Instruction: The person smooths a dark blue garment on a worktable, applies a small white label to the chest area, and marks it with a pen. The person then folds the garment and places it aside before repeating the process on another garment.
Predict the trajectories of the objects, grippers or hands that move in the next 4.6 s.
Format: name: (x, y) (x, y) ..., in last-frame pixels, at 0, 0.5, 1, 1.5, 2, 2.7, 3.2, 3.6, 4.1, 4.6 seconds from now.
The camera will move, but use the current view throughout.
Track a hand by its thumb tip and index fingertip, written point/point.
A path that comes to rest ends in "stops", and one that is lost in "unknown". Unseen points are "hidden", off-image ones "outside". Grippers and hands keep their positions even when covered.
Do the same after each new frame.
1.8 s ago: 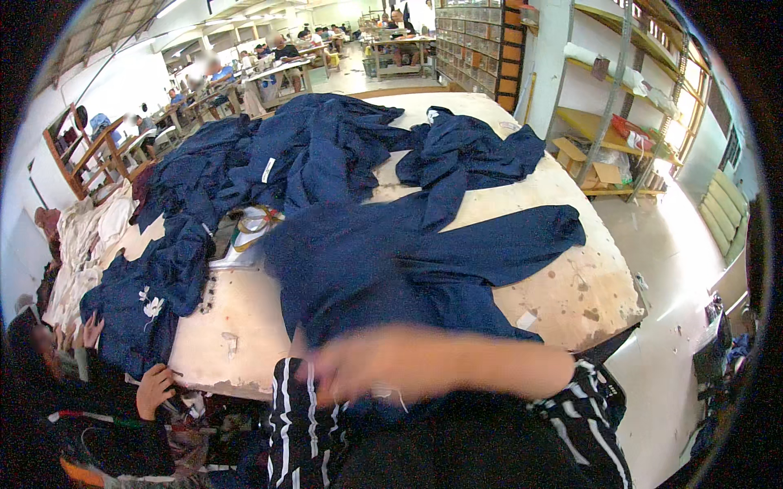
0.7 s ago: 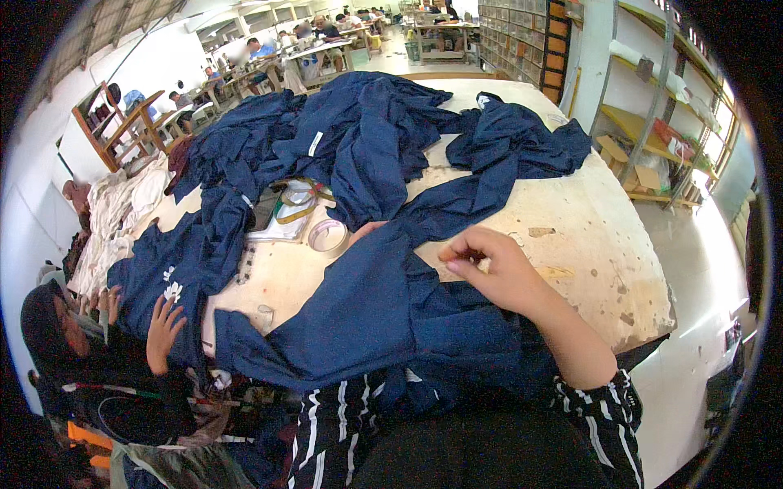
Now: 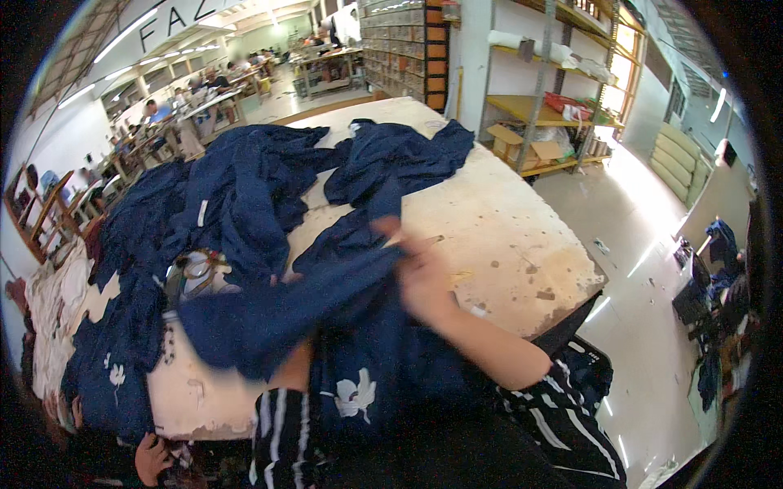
navy garment with white flower embroidery: (367, 336) (390, 312) (389, 315) (353, 315) (372, 328) (367, 345) (363, 342) (354, 345) (352, 344) (345, 340)
left hand: (334, 282)/(331, 274) (310, 301)/(306, 281) (342, 352)/(308, 302) (336, 341)/(331, 338) (347, 376)/(346, 353) (369, 389)/(362, 352) (343, 377)/(351, 353) (287, 291)/(280, 281) (290, 311)/(291, 306) (328, 368)/(330, 352)
right hand: (407, 271)/(396, 232) (512, 259)/(517, 246) (433, 278)/(420, 268) (367, 373)/(358, 369) (460, 234)/(473, 209) (381, 338)/(366, 326) (392, 351)/(380, 340) (390, 353)/(379, 347) (385, 337)/(374, 328) (354, 358)/(338, 350)

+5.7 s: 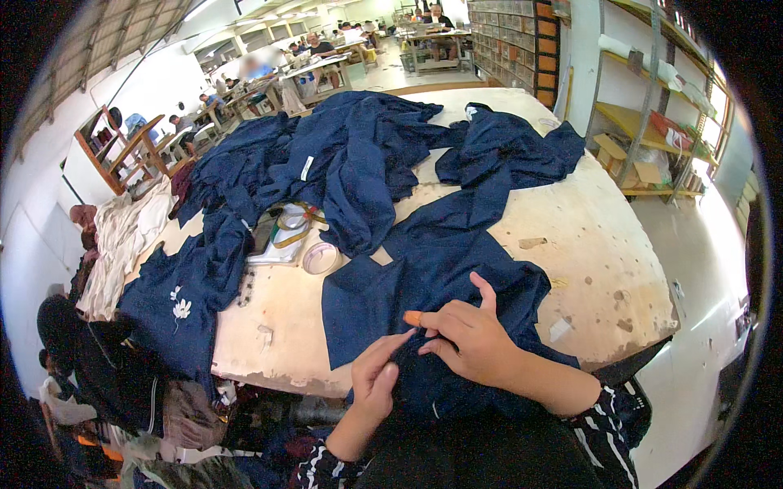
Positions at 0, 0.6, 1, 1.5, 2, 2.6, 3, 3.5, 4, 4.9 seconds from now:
navy garment with white flower embroidery: (434, 320) (448, 326) (446, 328) (447, 324) (453, 325) (457, 325) (452, 324) (481, 317) (492, 320) (475, 322)
left hand: (406, 357)/(412, 337) (362, 343)/(360, 329) (367, 337)/(362, 325) (434, 356)/(423, 329) (424, 330)/(403, 302) (413, 346)/(421, 350) (350, 330)/(334, 315) (466, 374)/(466, 359) (479, 381)/(483, 363) (340, 305)/(350, 291)
right hand: (428, 345)/(406, 318) (524, 263)/(523, 252) (468, 308)/(470, 300) (452, 346)/(453, 321) (494, 321)/(495, 325) (500, 345)/(495, 345) (634, 247)/(643, 221) (557, 285)/(559, 256) (534, 304)/(533, 280) (538, 317)/(537, 296)

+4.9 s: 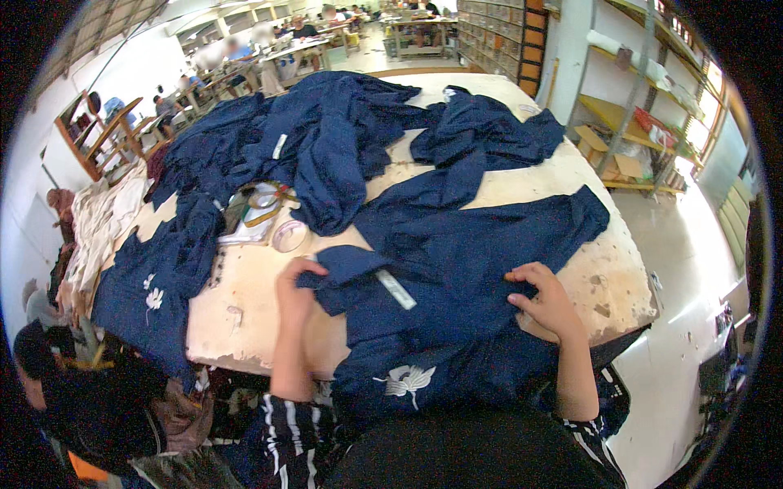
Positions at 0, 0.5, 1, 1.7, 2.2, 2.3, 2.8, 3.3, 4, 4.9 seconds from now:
navy garment with white flower embroidery: (447, 306) (453, 301) (429, 262) (448, 283) (443, 283) (450, 272) stops
roll of masking tape: (289, 236) (289, 236) (289, 236) (289, 236) (289, 236) (289, 236) (448, 333) (440, 344) (442, 346) (445, 322)
left hand: (309, 288)/(320, 273) (294, 274)/(275, 255) (304, 214)/(295, 198) (400, 324)/(393, 285) (298, 264)/(292, 251) (289, 267)/(285, 258) (441, 343)/(440, 337) (433, 337)/(445, 344) (437, 356)/(443, 354) (432, 338)/(441, 339)
right hand: (512, 301)/(511, 281) (521, 298)/(512, 277) (586, 159)/(578, 146) (506, 313)/(504, 279) (501, 292)/(498, 244) (505, 294)/(505, 252) (448, 307)/(445, 307) (445, 307)/(449, 321) (458, 311)/(442, 321) (467, 283)/(449, 295)

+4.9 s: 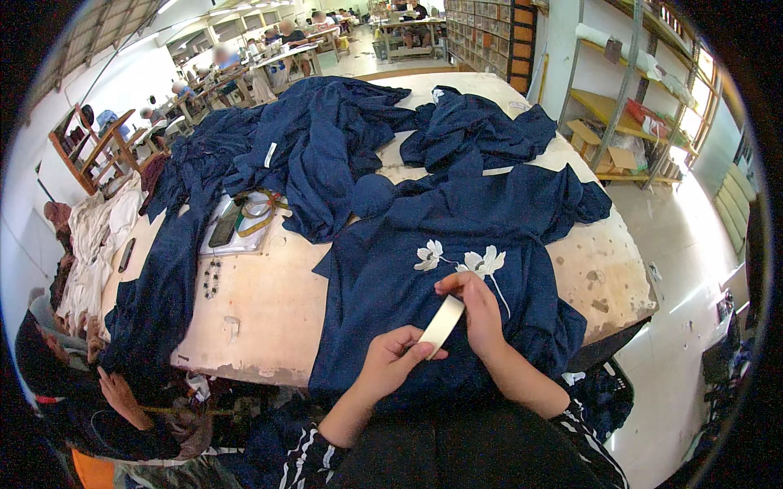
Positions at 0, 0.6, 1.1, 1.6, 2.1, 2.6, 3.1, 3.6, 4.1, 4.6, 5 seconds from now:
roll of masking tape: (440, 325) (447, 321) (442, 349) (449, 346) (406, 318) (414, 332) (379, 320) (273, 263) (265, 259) stops
small white tape label: hidden hidden hidden hidden hidden hidden (421, 329) (456, 315) (437, 311) (437, 323) (440, 325)
left hand: (427, 341)/(437, 342) (430, 336)/(441, 332) (427, 351)/(451, 343) (434, 362)/(453, 359) (423, 354)/(422, 341) (441, 356)/(433, 353) (401, 335)/(399, 339) (283, 267)/(274, 267) (455, 374)/(442, 329) (451, 376)/(442, 339) (317, 241)/(317, 237)
right hand: (461, 285)/(444, 298) (479, 261)/(451, 279) (434, 335)/(447, 331) (452, 332)/(449, 330) (435, 335)/(440, 323) (434, 317)/(437, 312) (435, 325)/(445, 325) (450, 316)/(463, 296) (434, 317)/(441, 296) (438, 286)/(441, 256) (447, 259)/(449, 243)

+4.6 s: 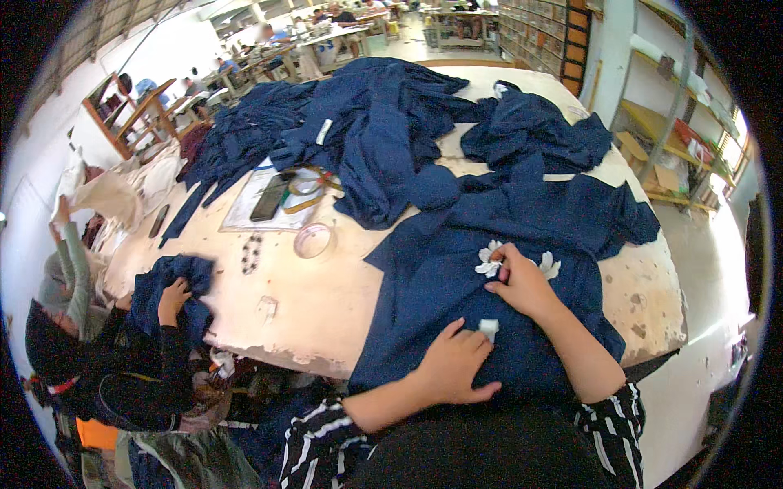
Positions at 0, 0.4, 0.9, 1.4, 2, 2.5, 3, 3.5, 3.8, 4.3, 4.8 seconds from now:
small white tape label: (488, 329) (492, 332) (492, 332) (492, 332) (486, 329) (487, 319) (489, 319) (488, 318) (492, 314) (483, 307) (483, 307)
black pen: hidden hidden hidden (353, 241) (595, 283) (569, 282) (513, 286) (506, 271) (534, 267) (550, 261) (534, 260)
left hand: (491, 383)/(489, 344) (367, 227)/(368, 222) (360, 218)/(350, 208) (360, 244)/(355, 232) (478, 343)/(482, 332) (484, 313)/(485, 303) (477, 338)/(468, 330) (479, 358)/(476, 340) (484, 327)/(487, 309) (484, 326)/(489, 282) (477, 318)/(482, 280)
right hand: (489, 289)/(496, 258) (502, 262)/(506, 246) (493, 283)/(499, 278) (511, 261)/(516, 231) (609, 267)/(574, 258) (574, 270)/(552, 256) (490, 318)/(499, 295) (481, 300)/(493, 275) (517, 255)/(518, 251) (525, 249)/(520, 247) (530, 243)/(515, 248)

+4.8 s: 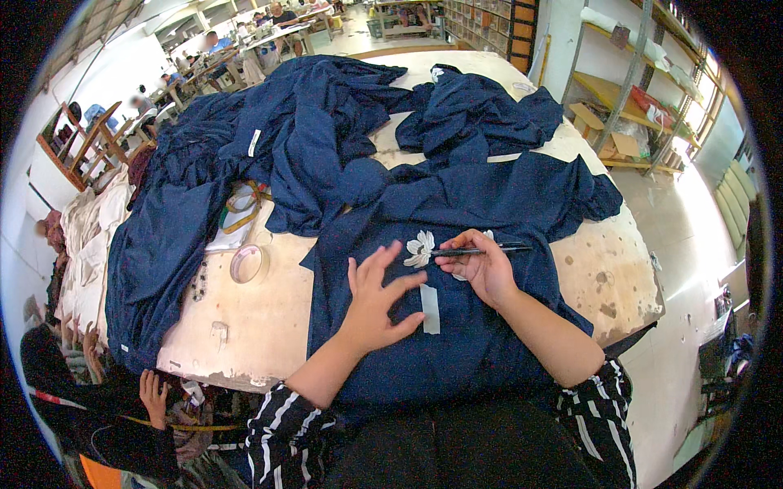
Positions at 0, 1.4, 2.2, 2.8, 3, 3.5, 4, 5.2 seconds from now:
black pen: (480, 251) (458, 289) (459, 296) (462, 289) (462, 289) (463, 287) (460, 278) (467, 277)
left hand: (425, 319)/(425, 280) (424, 344)/(416, 300) stops
right hand: (473, 233)/(457, 241) (416, 314)/(437, 309) (421, 321)/(437, 315) (422, 313)/(436, 307) (421, 312)/(436, 305) (423, 308)/(437, 303) (420, 300)/(437, 295) (424, 291)/(441, 286)

